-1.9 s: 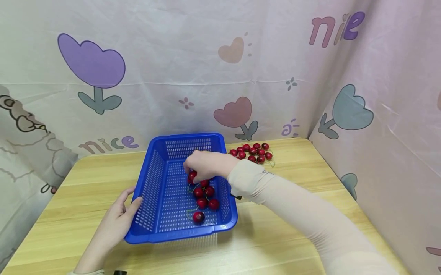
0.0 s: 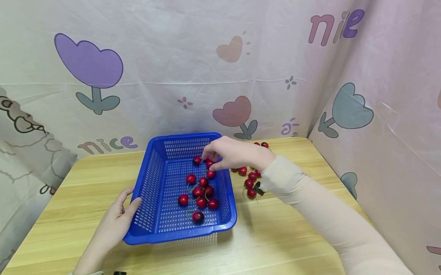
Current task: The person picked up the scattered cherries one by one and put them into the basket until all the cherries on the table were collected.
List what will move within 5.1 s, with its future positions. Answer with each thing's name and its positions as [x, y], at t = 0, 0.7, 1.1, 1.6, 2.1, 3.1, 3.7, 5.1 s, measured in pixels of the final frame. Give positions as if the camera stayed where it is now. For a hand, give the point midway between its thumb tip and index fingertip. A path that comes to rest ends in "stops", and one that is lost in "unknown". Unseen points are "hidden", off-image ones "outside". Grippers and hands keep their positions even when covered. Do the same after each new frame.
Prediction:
red cherry: [264, 186] [264, 186] [264, 186] [264, 186] [264, 185] [263, 182] [257, 165] [199, 178]
right hand: [202, 167] [230, 159] [247, 166] [255, 180] [257, 189] [257, 187] [251, 169] [189, 184]

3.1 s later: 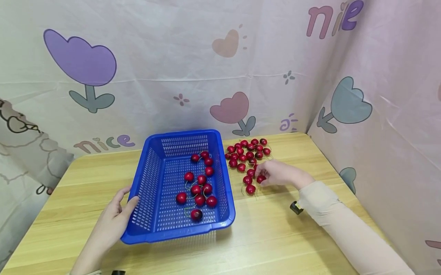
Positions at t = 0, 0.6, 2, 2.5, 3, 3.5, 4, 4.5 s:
red cherry: [261, 179] [255, 163] [196, 176] [186, 190] [188, 204] [186, 195] stops
right hand: [256, 184] [249, 166] [187, 182] [176, 198] [176, 200] [183, 189] [203, 171] [224, 163]

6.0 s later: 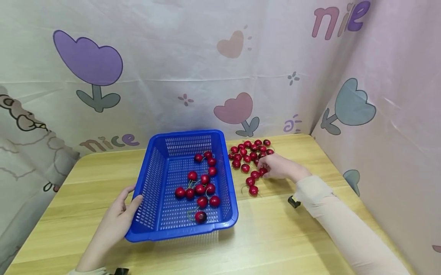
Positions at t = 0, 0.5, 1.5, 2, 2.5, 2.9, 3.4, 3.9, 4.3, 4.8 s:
red cherry: [263, 171] [257, 162] [210, 200] [214, 221] stops
right hand: [257, 175] [252, 165] [200, 204] [207, 196] [229, 173] [243, 173] [247, 185] [246, 190] stops

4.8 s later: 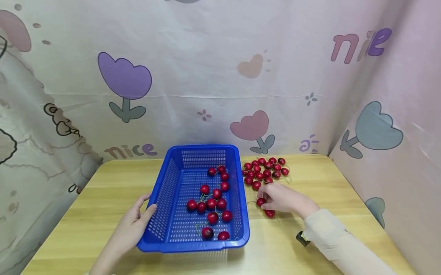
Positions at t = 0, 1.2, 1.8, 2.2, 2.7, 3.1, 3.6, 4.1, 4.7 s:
red cherry: [261, 202] [256, 182] [246, 177] [226, 193] [221, 223] stops
right hand: [257, 207] [252, 184] [241, 181] [221, 198] [213, 214] [216, 212] [223, 200] [243, 190] [260, 210]

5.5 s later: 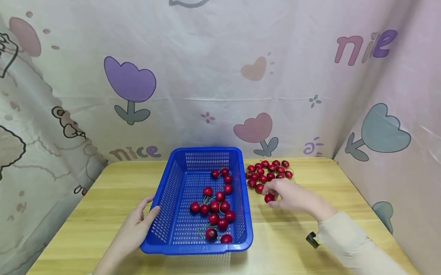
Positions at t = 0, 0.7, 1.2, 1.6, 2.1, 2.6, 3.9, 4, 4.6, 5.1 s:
red cherry: [269, 199] [236, 188] [212, 199] [205, 208] [200, 214] [200, 218] [203, 221] stops
right hand: [261, 203] [228, 194] [202, 207] [195, 214] [190, 222] [189, 223] [229, 176] [236, 173] [259, 169] [273, 171]

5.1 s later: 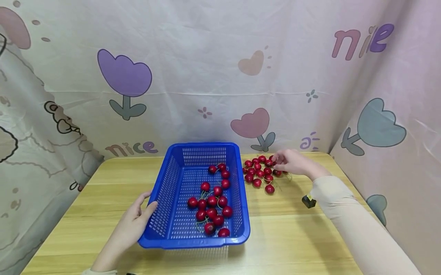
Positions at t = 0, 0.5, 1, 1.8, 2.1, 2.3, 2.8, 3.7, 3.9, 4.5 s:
red cherry: [285, 168] [285, 168] [285, 170] [288, 169] [287, 165] [285, 161] [277, 152] [226, 149] [220, 154] [221, 168]
red cherry: [278, 173] [278, 173] [278, 173] [278, 175] [278, 175] [278, 173] [277, 166] [222, 165] [216, 171] [217, 175]
right hand: [270, 167] [279, 168] [280, 173] [284, 173] [283, 169] [280, 165] [272, 154] [219, 152] [211, 157] [219, 158]

